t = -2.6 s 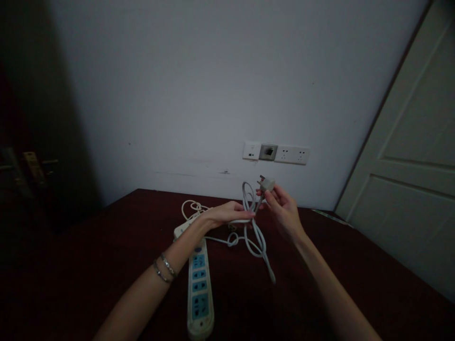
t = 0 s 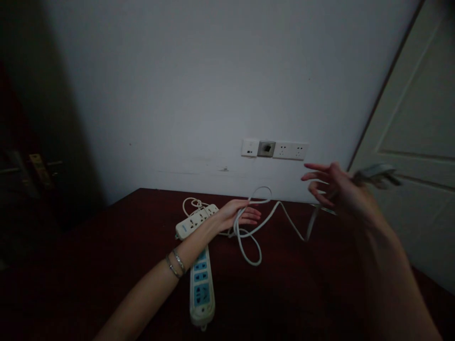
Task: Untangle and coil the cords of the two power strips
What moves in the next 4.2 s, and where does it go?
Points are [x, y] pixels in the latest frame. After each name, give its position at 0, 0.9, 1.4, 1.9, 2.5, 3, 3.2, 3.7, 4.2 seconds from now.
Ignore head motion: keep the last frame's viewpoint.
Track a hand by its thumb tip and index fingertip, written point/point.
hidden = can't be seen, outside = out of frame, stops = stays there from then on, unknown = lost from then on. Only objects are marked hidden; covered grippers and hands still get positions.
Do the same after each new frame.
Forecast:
left hand: [251, 203]/[257, 211] [253, 258]/[267, 252] [229, 243]/[235, 232] [231, 231]/[235, 226] [233, 219]/[233, 211] [232, 216]/[235, 209] [231, 216]/[235, 212] [232, 220]/[238, 214] [240, 222]/[245, 219]
right hand: [331, 162]/[307, 167] [307, 172]/[296, 182] [326, 167]/[313, 178] unknown

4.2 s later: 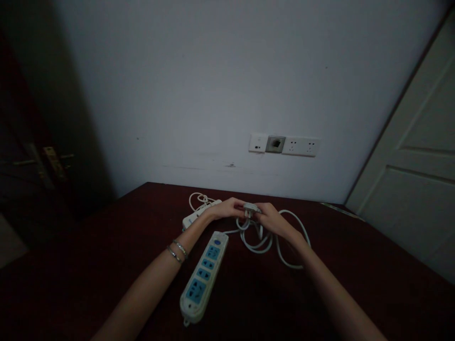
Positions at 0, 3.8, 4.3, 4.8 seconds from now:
left hand: [248, 219]/[253, 215] [209, 217]/[203, 226] [210, 216]/[204, 226] [222, 225]/[226, 214]

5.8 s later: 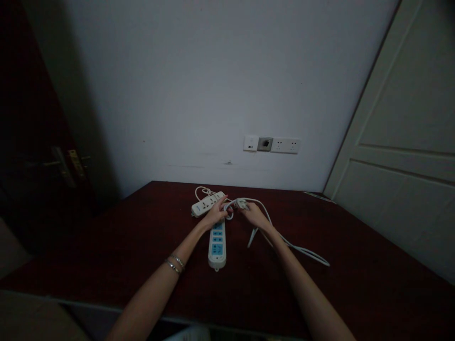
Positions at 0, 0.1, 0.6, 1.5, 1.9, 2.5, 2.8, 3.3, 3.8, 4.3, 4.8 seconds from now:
left hand: [227, 215]/[228, 195] [227, 216]/[229, 196] [226, 216]/[230, 198] [233, 215]/[231, 207] [235, 216]/[234, 208] [233, 215]/[231, 210] [233, 215]/[230, 211] [231, 212]/[229, 210] [230, 213]/[230, 210] [231, 213]/[231, 210] [237, 210]/[235, 205]
right hand: [239, 209]/[236, 210] [235, 211]/[235, 210] [238, 213]/[237, 216] [240, 213]/[239, 215] [241, 214]/[238, 216] [232, 218]/[239, 217] [234, 220]/[239, 219] [234, 217]/[237, 219] [236, 215]/[237, 217] [239, 213]/[237, 215] [244, 212]/[243, 216]

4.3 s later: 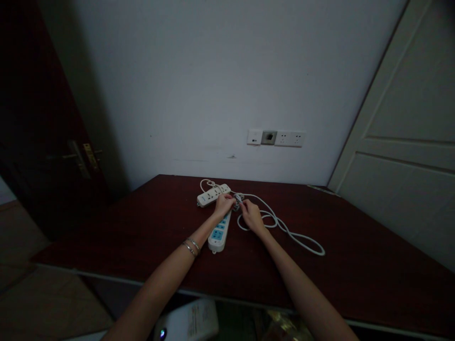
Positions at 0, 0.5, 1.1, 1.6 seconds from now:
left hand: [234, 203]/[235, 201] [240, 200]/[238, 196] [217, 160]/[214, 160] [193, 114]/[193, 118]
right hand: [242, 203]/[240, 205] [247, 202]/[247, 206] [251, 203]/[254, 206] [255, 203]/[254, 204]

